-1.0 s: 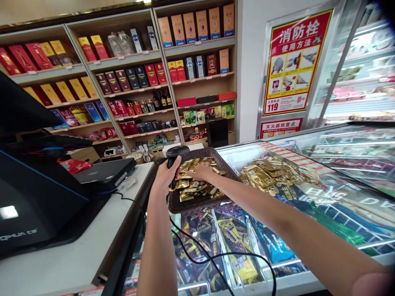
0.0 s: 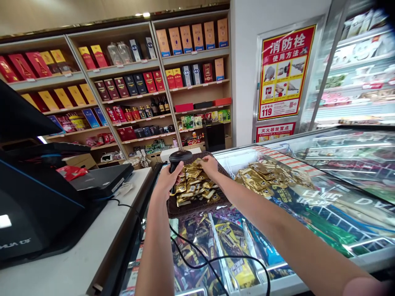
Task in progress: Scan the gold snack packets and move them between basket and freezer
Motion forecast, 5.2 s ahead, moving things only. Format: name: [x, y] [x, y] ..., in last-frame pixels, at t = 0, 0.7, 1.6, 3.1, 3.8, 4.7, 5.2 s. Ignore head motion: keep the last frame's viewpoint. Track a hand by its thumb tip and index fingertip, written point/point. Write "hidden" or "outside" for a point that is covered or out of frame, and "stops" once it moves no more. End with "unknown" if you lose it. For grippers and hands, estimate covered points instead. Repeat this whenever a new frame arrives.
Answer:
black handheld barcode scanner: [180, 157] [207, 168] [194, 162] [209, 158] [214, 159] [177, 158] [178, 160]
gold snack packet: [195, 167] [233, 174] hidden hidden hidden hidden hidden
left hand: [186, 162]/[181, 171] [207, 176]/[200, 185] [197, 168]/[190, 177] [215, 168]/[207, 173] [220, 170]/[210, 177] [181, 164]/[175, 173] [184, 165]/[179, 174]
right hand: [201, 162]/[203, 162] [227, 161]/[230, 164] [257, 163]/[259, 159] [237, 160]/[243, 157] [236, 159]/[242, 156] [240, 161]/[241, 158] [213, 181]/[205, 178]

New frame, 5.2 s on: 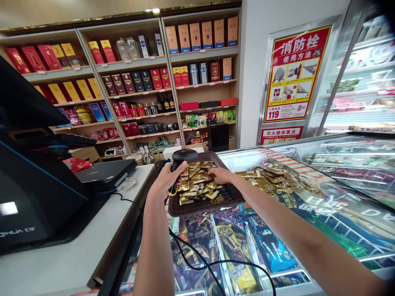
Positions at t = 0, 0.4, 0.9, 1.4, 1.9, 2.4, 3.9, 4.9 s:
black handheld barcode scanner: [184, 156] [189, 156] [211, 158] [215, 157] [197, 153] [171, 155] [210, 156] [188, 153]
left hand: [190, 162]/[184, 171] [194, 163]/[188, 171] [214, 166]/[206, 173] [218, 166]/[209, 172] [201, 162]/[193, 170] [175, 161]/[171, 170] [213, 166]/[205, 172] [193, 160]/[185, 168]
right hand: [217, 180]/[208, 177] [223, 164]/[220, 169] [241, 162]/[240, 153] [242, 163]/[242, 154] [260, 167]/[259, 163] [196, 176]/[200, 173] [240, 156]/[246, 157] [258, 161]/[261, 159]

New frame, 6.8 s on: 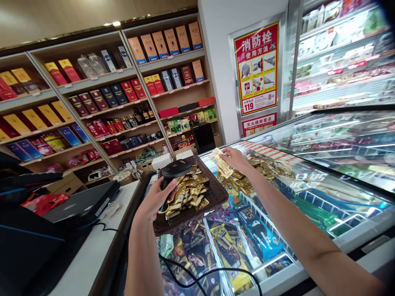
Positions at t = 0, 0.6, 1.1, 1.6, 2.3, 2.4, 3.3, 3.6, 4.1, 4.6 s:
black handheld barcode scanner: [177, 169] [191, 170] [195, 171] [197, 173] [190, 170] [189, 171] [169, 173] [171, 173] [176, 169] [178, 170]
gold snack packet: [221, 163] [227, 164] [227, 166] [227, 165] [251, 155] [250, 157] hidden hidden hidden hidden
left hand: [180, 180]/[176, 187] [193, 181]/[187, 187] [197, 183]/[190, 192] [200, 184]/[192, 191] [192, 182]/[186, 189] [191, 182]/[185, 189] [173, 182]/[169, 189] [175, 181]/[171, 190] [178, 181]/[173, 189] [181, 182]/[177, 188]
right hand: [220, 156]/[222, 156] [223, 155]/[223, 157] [223, 156]/[224, 158] [223, 156]/[224, 158] [256, 156]/[259, 152] [254, 159]/[259, 153] [204, 176]/[200, 175] [210, 171]/[205, 168] [212, 166]/[211, 159] [212, 166]/[210, 161]

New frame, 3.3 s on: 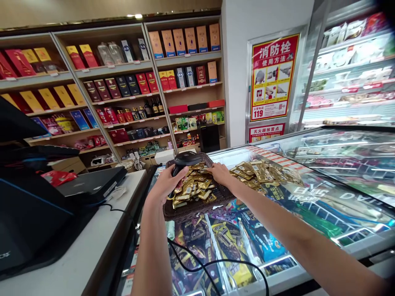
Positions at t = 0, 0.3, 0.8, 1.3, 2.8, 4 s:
black handheld barcode scanner: [187, 160] [189, 160] [193, 157] [195, 158] [198, 159] [192, 158]
left hand: [191, 168]/[185, 175] [192, 167]/[186, 176] [195, 167]/[188, 175] [199, 169]/[191, 175] [201, 170]/[193, 177] [196, 168]/[188, 176]
right hand: [212, 171]/[207, 170] [219, 167]/[214, 164] [223, 161]/[222, 155] [223, 161]/[221, 156] [223, 161]/[220, 155] [263, 163]/[265, 162]

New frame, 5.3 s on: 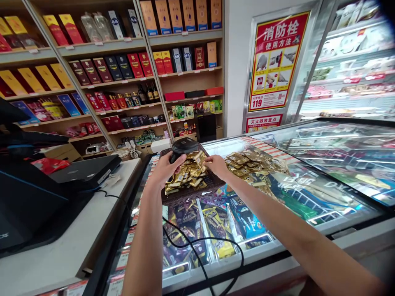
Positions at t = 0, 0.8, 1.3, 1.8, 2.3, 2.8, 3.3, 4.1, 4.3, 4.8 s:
black handheld barcode scanner: [185, 147] [192, 147] [196, 150] [198, 150] [179, 144] [142, 157] [145, 152] [193, 148] stops
gold snack packet: [202, 160] [218, 146] [219, 150] [219, 149] [236, 154] hidden hidden hidden hidden hidden
gold snack packet: hidden hidden hidden hidden hidden hidden [183, 176] [216, 148] stops
left hand: [188, 157]/[182, 162] [194, 158]/[186, 165] [199, 160]/[191, 164] [199, 162]/[191, 166] [181, 151]/[179, 159] [146, 160]/[143, 170] [148, 158]/[147, 166] [196, 159]/[189, 165] stops
right hand: [203, 162]/[204, 163] [227, 156]/[223, 151] [227, 157]/[223, 151] [226, 156]/[222, 150] [242, 155]/[243, 151] [191, 167]/[192, 167] [183, 174]/[186, 165] [221, 148]/[220, 146] stops

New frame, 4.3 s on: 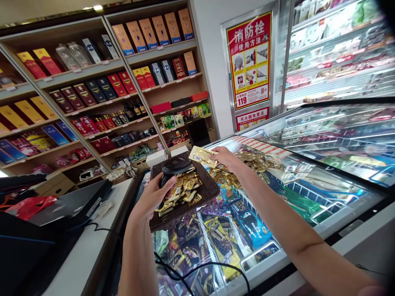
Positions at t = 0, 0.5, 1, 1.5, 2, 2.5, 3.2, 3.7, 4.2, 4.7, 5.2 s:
black handheld barcode scanner: [176, 166] [178, 167] [178, 167] [164, 165] [153, 171] [122, 186] [136, 178] [156, 167] [162, 168] [165, 169] [165, 169]
gold snack packet: hidden hidden hidden hidden hidden hidden [181, 180] [196, 163] stops
left hand: [179, 178]/[174, 185] [182, 180]/[176, 184] [181, 179]/[175, 186] [168, 177]/[163, 184] [158, 179]/[155, 187] [130, 188]/[129, 198] [142, 182]/[139, 192] [158, 178]/[156, 187] [165, 180]/[161, 187] [168, 181]/[164, 188] [170, 181]/[163, 189]
right hand: [209, 158]/[209, 155] [210, 158]/[210, 155] [214, 158]/[213, 155] [241, 156]/[245, 153] [230, 159]/[231, 156] [160, 193]/[169, 187] [186, 181]/[186, 179] [203, 162]/[207, 161] [205, 161]/[209, 159] stops

